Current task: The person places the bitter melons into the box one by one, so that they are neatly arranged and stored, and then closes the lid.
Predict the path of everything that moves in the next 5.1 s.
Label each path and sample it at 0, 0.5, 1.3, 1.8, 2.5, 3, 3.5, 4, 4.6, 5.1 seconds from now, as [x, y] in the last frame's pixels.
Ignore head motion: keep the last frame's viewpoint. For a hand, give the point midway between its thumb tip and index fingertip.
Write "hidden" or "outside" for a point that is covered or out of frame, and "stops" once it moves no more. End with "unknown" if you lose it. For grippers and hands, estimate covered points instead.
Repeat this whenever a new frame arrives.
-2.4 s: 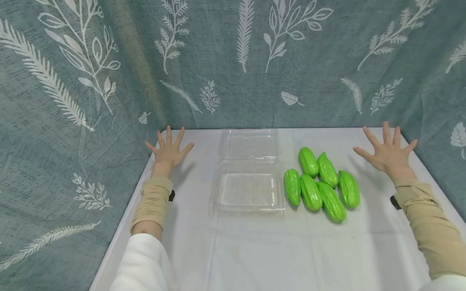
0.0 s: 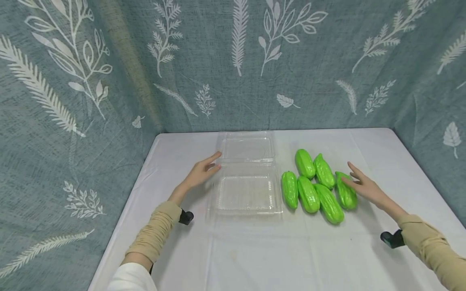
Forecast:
green bitter melon: [347, 192] [347, 192] [347, 191] [348, 187] [349, 183] [348, 174] [338, 171] [329, 171] [307, 172] [292, 175]

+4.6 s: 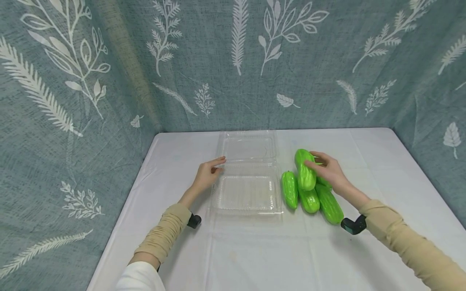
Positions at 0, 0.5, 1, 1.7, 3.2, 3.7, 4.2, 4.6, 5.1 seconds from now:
green bitter melon: [307, 172] [292, 175] [276, 178] [252, 187] [229, 190] stops
right hand: [297, 156] [283, 160] [266, 164] [242, 172] [221, 176] stops

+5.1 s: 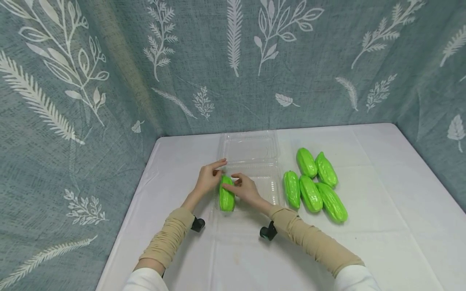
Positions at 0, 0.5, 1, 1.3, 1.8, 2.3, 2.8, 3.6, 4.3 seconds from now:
right hand: [219, 179] [222, 182] [225, 184] [232, 180] [243, 178] [262, 173] [287, 169] [312, 173] [311, 182]

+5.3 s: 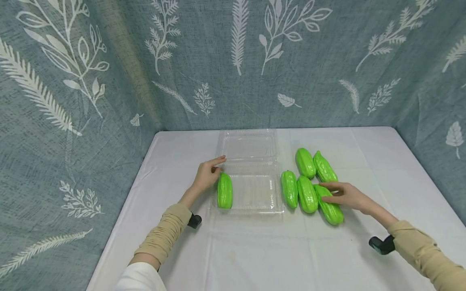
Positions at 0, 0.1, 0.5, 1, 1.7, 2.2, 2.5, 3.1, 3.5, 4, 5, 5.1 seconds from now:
green bitter melon: [328, 205] [328, 205] [328, 205] [328, 205] [328, 205] [331, 199] [333, 194] [336, 180] [334, 178] [327, 178] [306, 174] [304, 174]

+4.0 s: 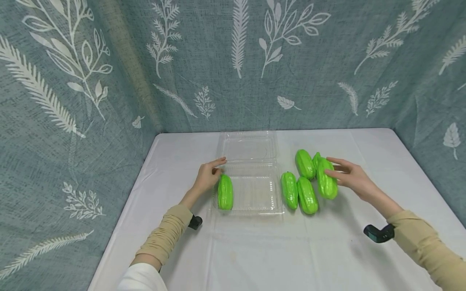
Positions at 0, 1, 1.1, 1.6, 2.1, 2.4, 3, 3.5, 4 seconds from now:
green bitter melon: [327, 179] [306, 174] [304, 174] [291, 175] [279, 175] [273, 178] [262, 179] [255, 185] [247, 191]
right hand: [314, 163] [296, 159] [293, 159] [281, 161] [270, 162] [264, 163] [252, 165] [245, 171] [238, 176]

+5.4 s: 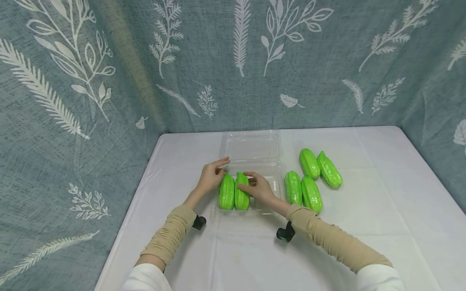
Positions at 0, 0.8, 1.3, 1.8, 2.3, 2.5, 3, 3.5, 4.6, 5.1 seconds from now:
right hand: [232, 178] [231, 179] [232, 179] [232, 178] [234, 178] [237, 178] [243, 177] [253, 171] [285, 164] [294, 169]

